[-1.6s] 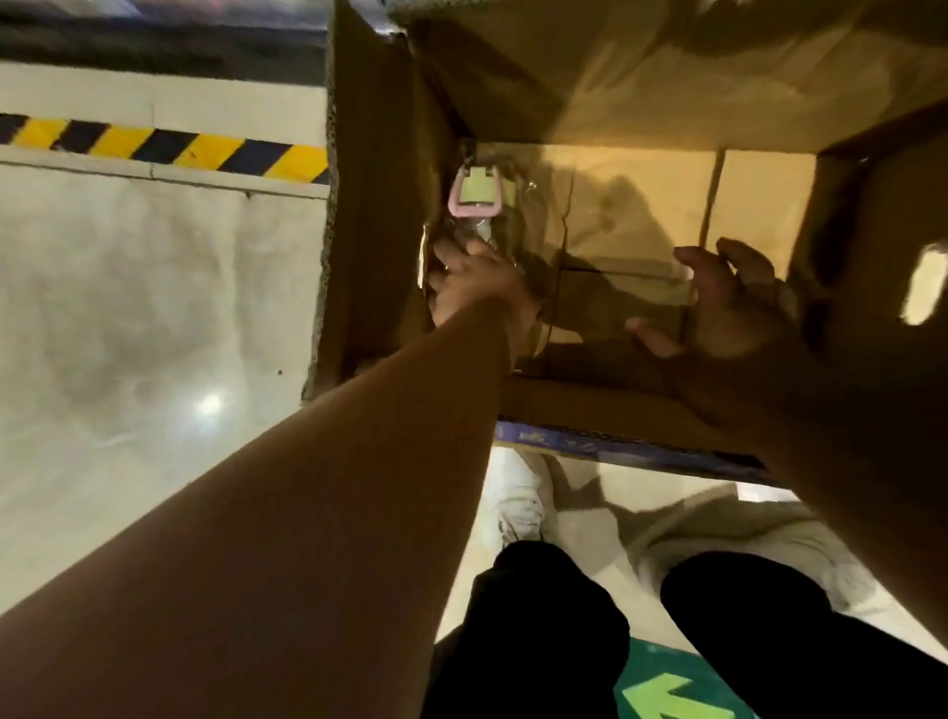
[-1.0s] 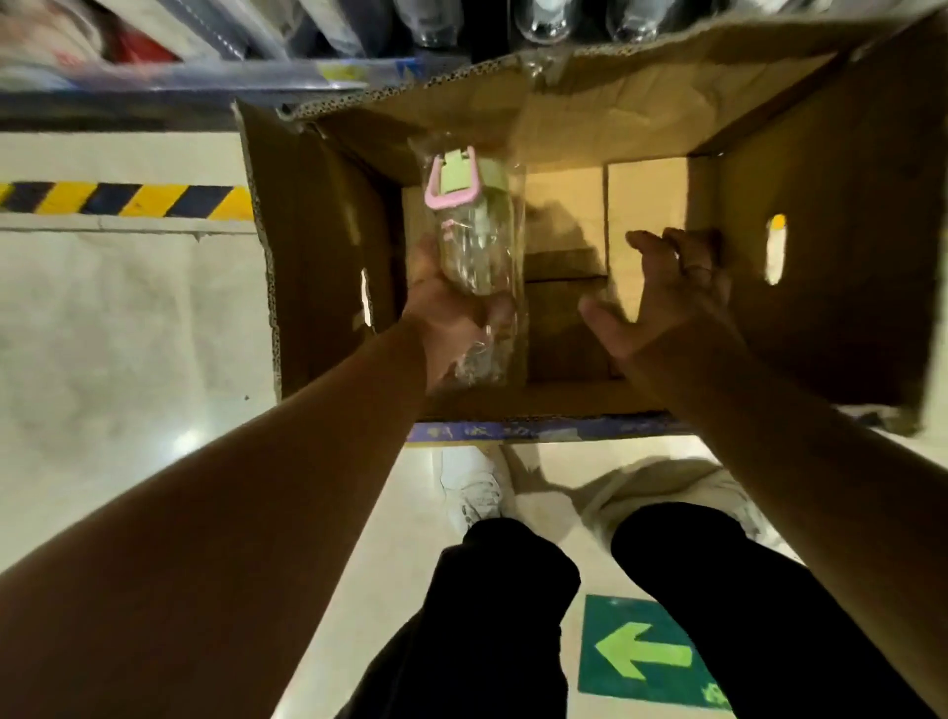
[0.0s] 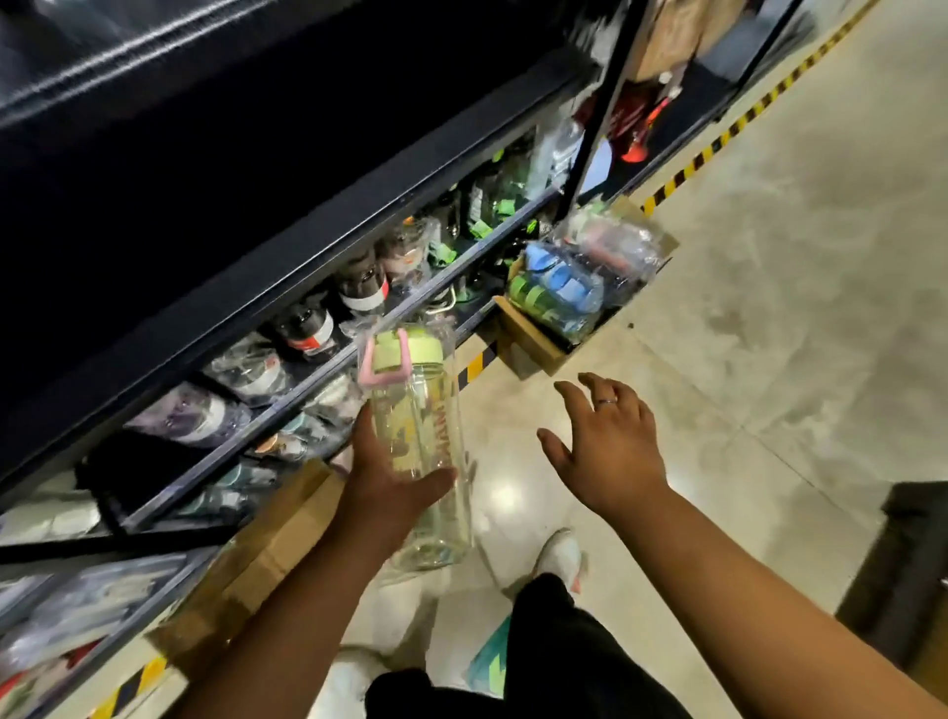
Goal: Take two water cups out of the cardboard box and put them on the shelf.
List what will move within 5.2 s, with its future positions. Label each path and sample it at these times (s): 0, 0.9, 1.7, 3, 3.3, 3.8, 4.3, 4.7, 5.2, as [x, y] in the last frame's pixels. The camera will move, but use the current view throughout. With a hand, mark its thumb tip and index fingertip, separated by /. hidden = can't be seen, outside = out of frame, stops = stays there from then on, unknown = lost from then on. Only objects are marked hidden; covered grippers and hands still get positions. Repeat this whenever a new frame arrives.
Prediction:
clear bottle with light green lid and pink handle: [418, 445] [601, 213] [595, 237] [305, 268] outside hidden hidden outside outside
clear bottle with cream lid and orange lettering: [615, 249] [615, 249] [608, 237] [460, 174] [113, 268] outside outside outside outside
left hand: [449, 470]/[376, 397] [606, 239]/[562, 209] [603, 260]/[560, 237] [376, 285]/[135, 254] outside unknown
right hand: [542, 429]/[561, 380] [658, 230]/[673, 209] [613, 254]/[624, 223] [467, 238]/[447, 117] [146, 385]/[71, 170] outside outside outside outside

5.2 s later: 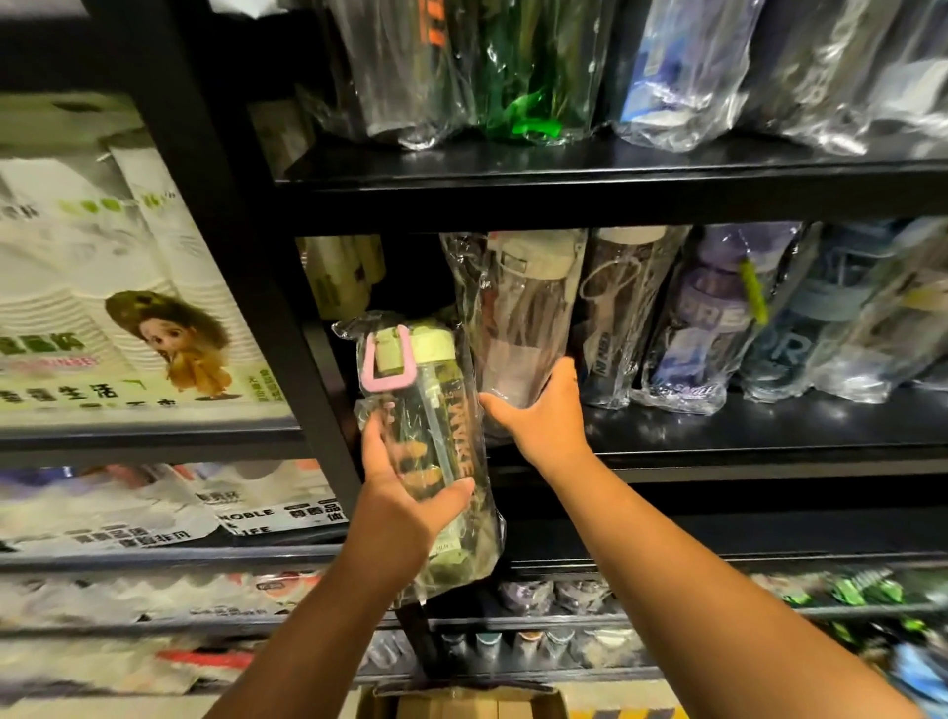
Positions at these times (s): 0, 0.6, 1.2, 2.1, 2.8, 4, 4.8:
clear bottle with light green lid and pink handle: [432, 457] [432, 443] [420, 374] [414, 335] [413, 330] hidden hidden
left hand: [464, 481]/[383, 403] [481, 462]/[387, 392] [464, 394]/[363, 339] [456, 403]/[376, 369] [476, 430]/[389, 400] outside outside
right hand: [473, 393]/[531, 375] [492, 383]/[539, 381] [561, 443]/[568, 437] [564, 450]/[561, 435] [552, 462]/[555, 436] outside outside

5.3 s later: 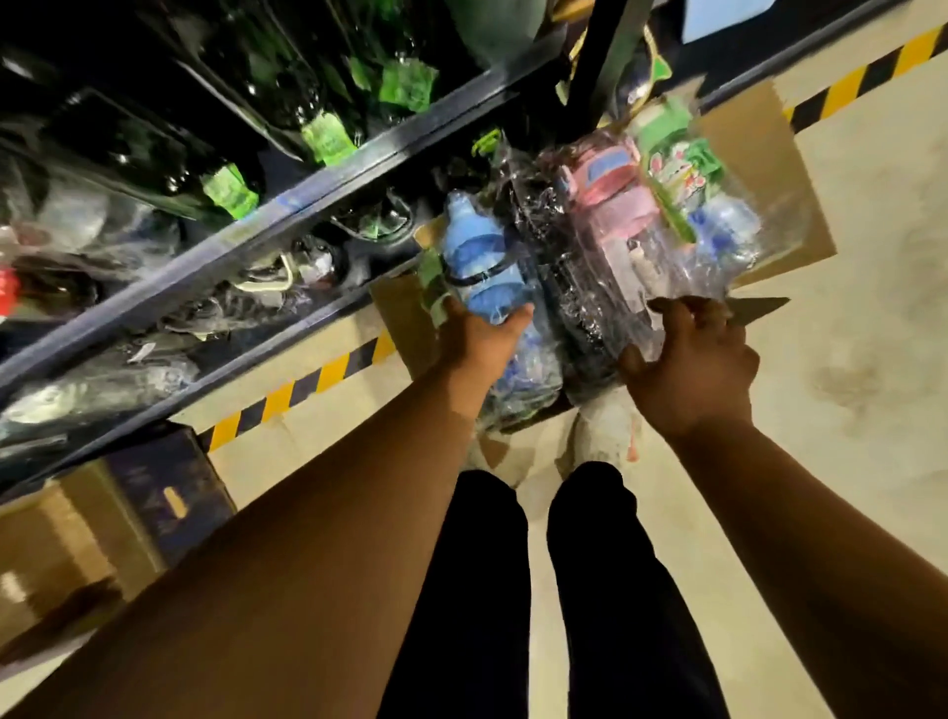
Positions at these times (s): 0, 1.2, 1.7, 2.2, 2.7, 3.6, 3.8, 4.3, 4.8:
blue bottle with black strap: [496, 304] [518, 315] [523, 309] [476, 239] outside hidden hidden hidden hidden
left hand: [535, 307]/[454, 307] [561, 334]/[484, 322] [567, 318]/[508, 317] [530, 299]/[465, 252] [156, 712]/outside unknown
right hand: [624, 344]/[653, 314] [616, 302]/[681, 257] [609, 289]/[666, 256] [607, 313]/[657, 256] unknown

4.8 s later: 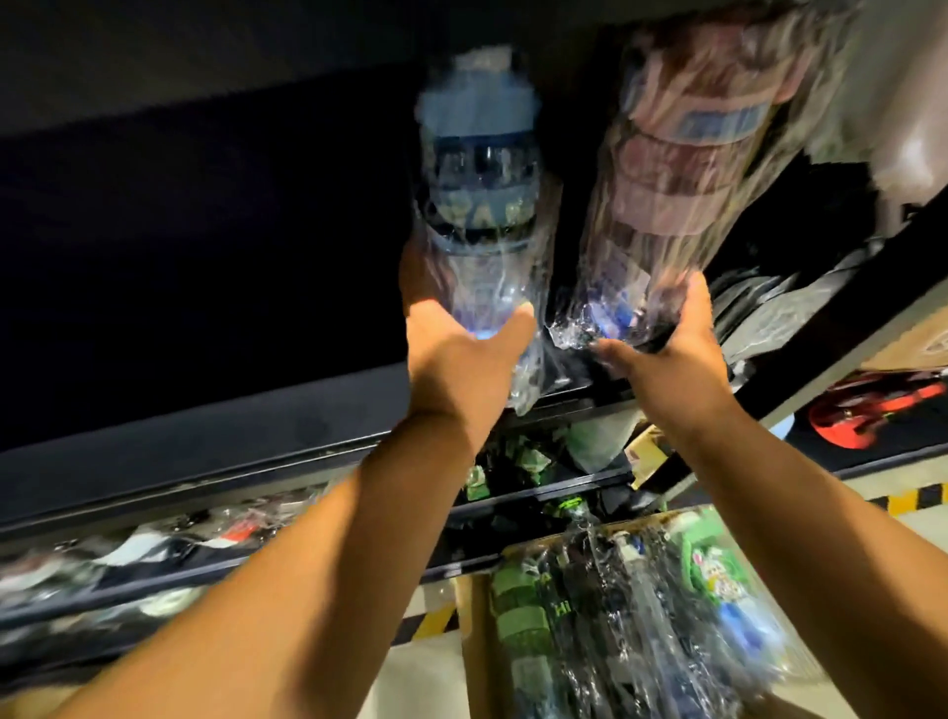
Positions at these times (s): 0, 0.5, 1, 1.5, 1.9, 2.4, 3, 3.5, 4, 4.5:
blue bottle with black strap: [483, 222] [491, 236] [494, 213] [421, 261] stops
pink bottle: [674, 185] [670, 192] [663, 207] [443, 347] stops
dark transparent bottle with black lid: [604, 623] [604, 623] [604, 623] [604, 623] [599, 619] [620, 657] [605, 698] outside outside outside
green bottle with rabbit picture: [729, 593] [729, 593] [729, 593] [729, 593] [729, 593] [729, 593] [720, 593] [721, 615] [603, 685] [280, 684]
left hand: [518, 293]/[459, 315] [551, 329]/[469, 334] [531, 310]/[479, 340] [574, 580]/[534, 492] [574, 700]/[528, 618] [591, 672]/[554, 636] [644, 635]/[601, 601] [602, 666]/[584, 632] [504, 684]/[469, 619] outside/[54, 634]
right hand: [595, 341]/[669, 266] [599, 335]/[663, 268] [609, 335]/[700, 266] [604, 643]/[642, 568] [596, 665]/[651, 606] [601, 694]/[640, 637] [703, 601]/[755, 573] [704, 634]/[747, 614] outside/[613, 662] outside/[325, 630]

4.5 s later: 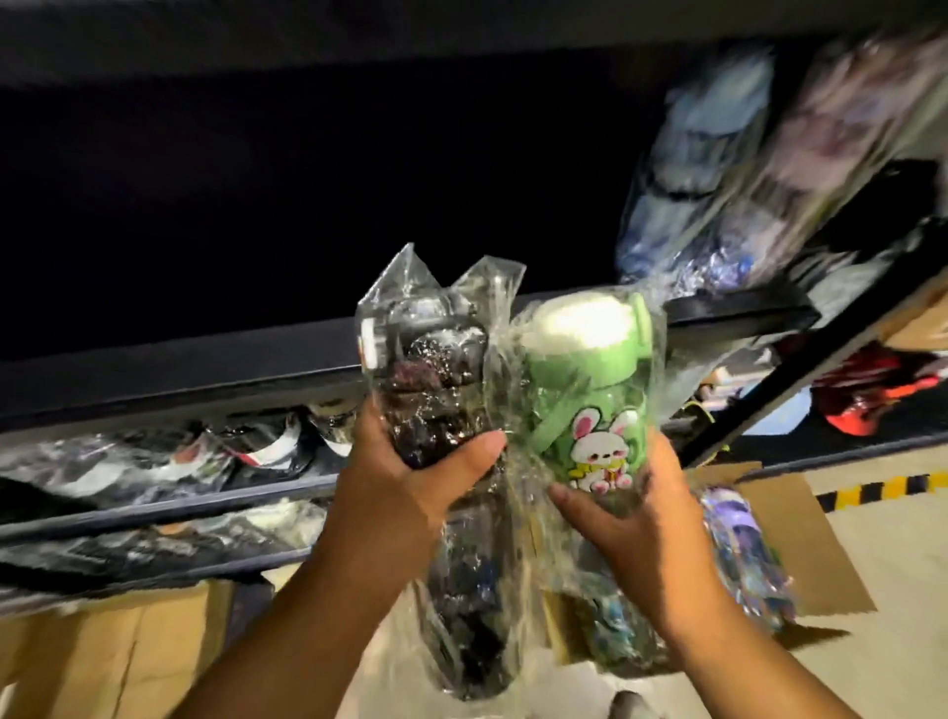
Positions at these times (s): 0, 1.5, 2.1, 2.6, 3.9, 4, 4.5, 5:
dark transparent bottle with black lid: [452, 482] [460, 272] [478, 192] [460, 194] [486, 213] stops
green bottle with rabbit picture: [595, 437] [594, 211] [589, 211] [588, 202] hidden hidden hidden hidden
clear bottle with white lid and blue label: [710, 539] [710, 539] [710, 539] [710, 539] [710, 539] [710, 539] [700, 546] [714, 560]
left hand: [499, 440]/[444, 395] [475, 196]/[437, 228] [521, 208]/[454, 183] [520, 297]/[449, 262] [617, 580]/[566, 520] [629, 601]/[581, 545] [646, 635]/[609, 579] [687, 559]/[655, 574]
right hand: [550, 504]/[585, 432] [557, 299]/[625, 247] [548, 302]/[604, 265] [546, 299]/[600, 261] [680, 580]/[702, 540] [687, 592]/[713, 553] [694, 589]/[730, 542] [708, 609]/[719, 569]

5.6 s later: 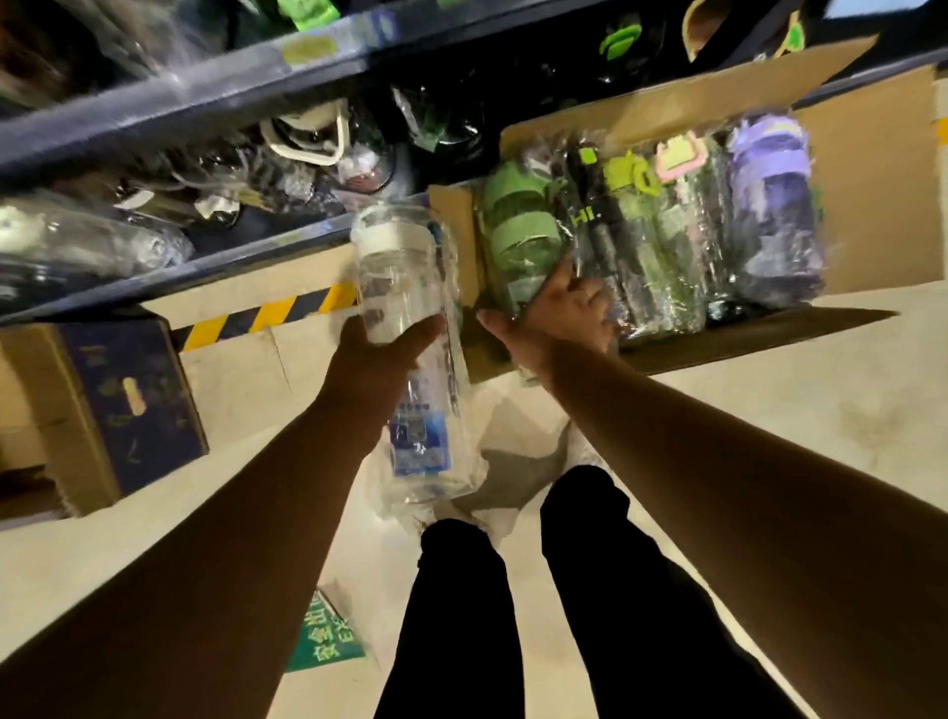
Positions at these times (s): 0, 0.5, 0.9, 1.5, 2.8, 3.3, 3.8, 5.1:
clear bottle with white lid and blue label: [412, 356] [305, 389] hidden hidden hidden hidden hidden hidden
green translucent bottle with green band: [529, 259] [517, 270] [168, 419] hidden hidden hidden hidden hidden
left hand: [438, 315]/[394, 310] [342, 339]/[318, 321] unknown
right hand: [482, 307]/[571, 255] [455, 329]/[491, 303] unknown

